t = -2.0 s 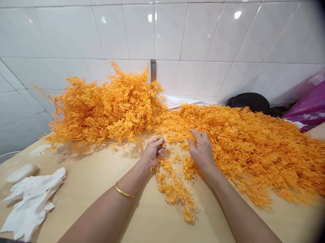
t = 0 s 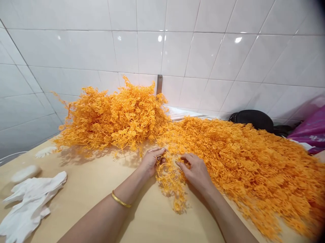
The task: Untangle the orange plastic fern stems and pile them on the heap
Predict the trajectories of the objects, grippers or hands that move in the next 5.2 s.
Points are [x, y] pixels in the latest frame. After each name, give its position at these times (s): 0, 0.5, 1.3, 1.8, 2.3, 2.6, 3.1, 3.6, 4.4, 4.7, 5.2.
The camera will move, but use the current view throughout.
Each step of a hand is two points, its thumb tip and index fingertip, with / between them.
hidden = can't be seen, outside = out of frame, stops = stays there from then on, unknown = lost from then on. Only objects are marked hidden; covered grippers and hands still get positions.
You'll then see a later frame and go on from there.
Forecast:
orange plastic fern stem: [171, 180] [188, 178] [184, 161] [185, 151] [184, 148] [183, 150] [185, 158] [183, 150] [189, 163] [188, 159] [188, 170]
left hand: [168, 149]/[167, 151] [184, 153]/[185, 148] [178, 136]/[177, 141] [170, 131]/[180, 136] [176, 140]/[171, 141] [173, 145]/[171, 142] [182, 146]/[177, 146] [174, 137]/[168, 137] [171, 131]/[167, 134] [175, 132]/[170, 134] [177, 133]/[173, 135]
right hand: [181, 162]/[181, 162] [201, 151]/[197, 148] [187, 136]/[191, 131] [201, 120]/[193, 125] [191, 128]/[191, 130] [190, 126]/[190, 123] [189, 126]/[187, 125] [185, 134]/[190, 130] [262, 121]/[195, 122] [200, 122]/[191, 128] [176, 139]/[175, 137]

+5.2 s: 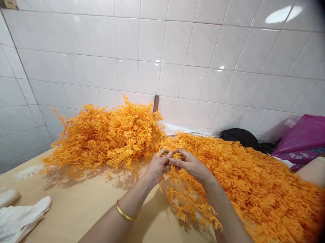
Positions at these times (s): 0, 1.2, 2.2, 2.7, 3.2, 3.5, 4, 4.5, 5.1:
orange plastic fern stem: [184, 192] [187, 197] [184, 194] [177, 182] [171, 170] [172, 178] [171, 177] [169, 176] [169, 179]
left hand: [173, 153]/[169, 154] [181, 162]/[177, 168] [163, 149]/[170, 153] [163, 145]/[147, 132] [191, 163]/[195, 168] [172, 154]/[171, 158] [173, 158]/[169, 163] [177, 164]/[174, 168] [178, 164]/[174, 167]
right hand: [172, 159]/[171, 156] [192, 149]/[190, 150] [179, 157]/[182, 160] [181, 151]/[184, 157] unknown

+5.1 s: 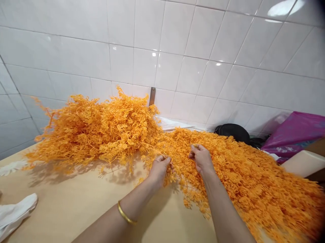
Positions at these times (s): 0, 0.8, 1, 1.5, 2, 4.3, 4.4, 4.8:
orange plastic fern stem: [165, 172] [169, 180] [168, 179] [173, 181] [168, 185] [161, 182] [162, 178] [168, 177]
left hand: [174, 158]/[171, 161] [185, 168]/[179, 174] [188, 169]/[184, 174] [193, 168]/[191, 176] [188, 167]/[186, 173] [176, 160]/[181, 163] unknown
right hand: [191, 145]/[192, 146] [188, 165]/[188, 172] [194, 163]/[194, 171] [199, 161]/[197, 170] [212, 160]/[211, 165] [177, 173]/[176, 178] [177, 175]/[178, 182] [194, 179]/[197, 188]

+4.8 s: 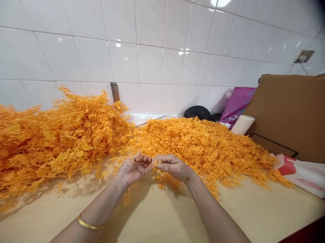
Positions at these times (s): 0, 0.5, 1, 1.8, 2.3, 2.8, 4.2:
orange plastic fern stem: [135, 170] [101, 193] outside [172, 219] [181, 237] [183, 237] [147, 208]
left hand: [144, 154]/[139, 161] [127, 162]/[125, 173] [148, 210]/[142, 238] [154, 222]/[153, 223] [152, 201]/[149, 195] [137, 191]/[138, 194] [137, 178]/[142, 184]
right hand: [156, 164]/[162, 171] [185, 176]/[177, 169] [183, 195]/[179, 184] [177, 204]/[179, 216] [181, 209]/[182, 220] [183, 210]/[182, 212] [150, 210]/[147, 210]

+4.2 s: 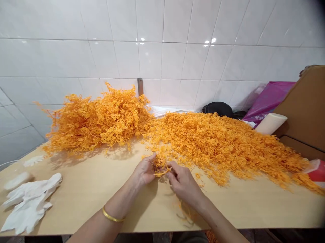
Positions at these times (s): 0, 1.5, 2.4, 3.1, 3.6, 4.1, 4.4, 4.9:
orange plastic fern stem: [165, 173] [162, 161] [161, 170] [163, 167] [162, 170] [162, 172] stops
left hand: [157, 154]/[161, 158] [168, 150]/[166, 143] [167, 152]/[166, 146] [167, 144]/[169, 151] [169, 146]/[170, 154] [172, 148]/[172, 156] stops
right hand: [167, 172]/[165, 173] [183, 142]/[183, 135] [181, 134]/[179, 137] [168, 145]/[168, 150] [177, 136]/[179, 139] [169, 143]/[170, 146] [177, 137]/[178, 143] [167, 144]/[170, 149]

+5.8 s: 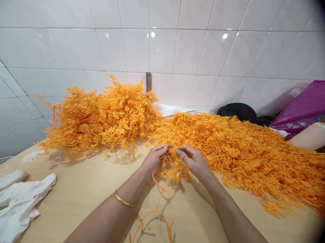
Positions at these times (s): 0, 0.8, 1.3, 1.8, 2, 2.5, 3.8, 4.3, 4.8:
orange plastic fern stem: [164, 181] [170, 181] [163, 177] [164, 181] [160, 184] [163, 184] [167, 192] [158, 191] [171, 187]
left hand: [168, 147]/[172, 147] [172, 150]/[167, 159] [166, 153]/[164, 149] [175, 157]/[170, 158] [172, 157]/[167, 159] [169, 154]/[164, 156] [158, 143]/[157, 145] [155, 140]/[163, 145] [173, 157]/[171, 158]
right hand: [178, 153]/[176, 154] [177, 153]/[176, 157] [176, 153]/[178, 160] [179, 151]/[179, 157] [204, 141]/[203, 146] [176, 151]/[177, 156] [169, 164]/[176, 173] [161, 169]/[159, 169] [172, 160]/[173, 161]

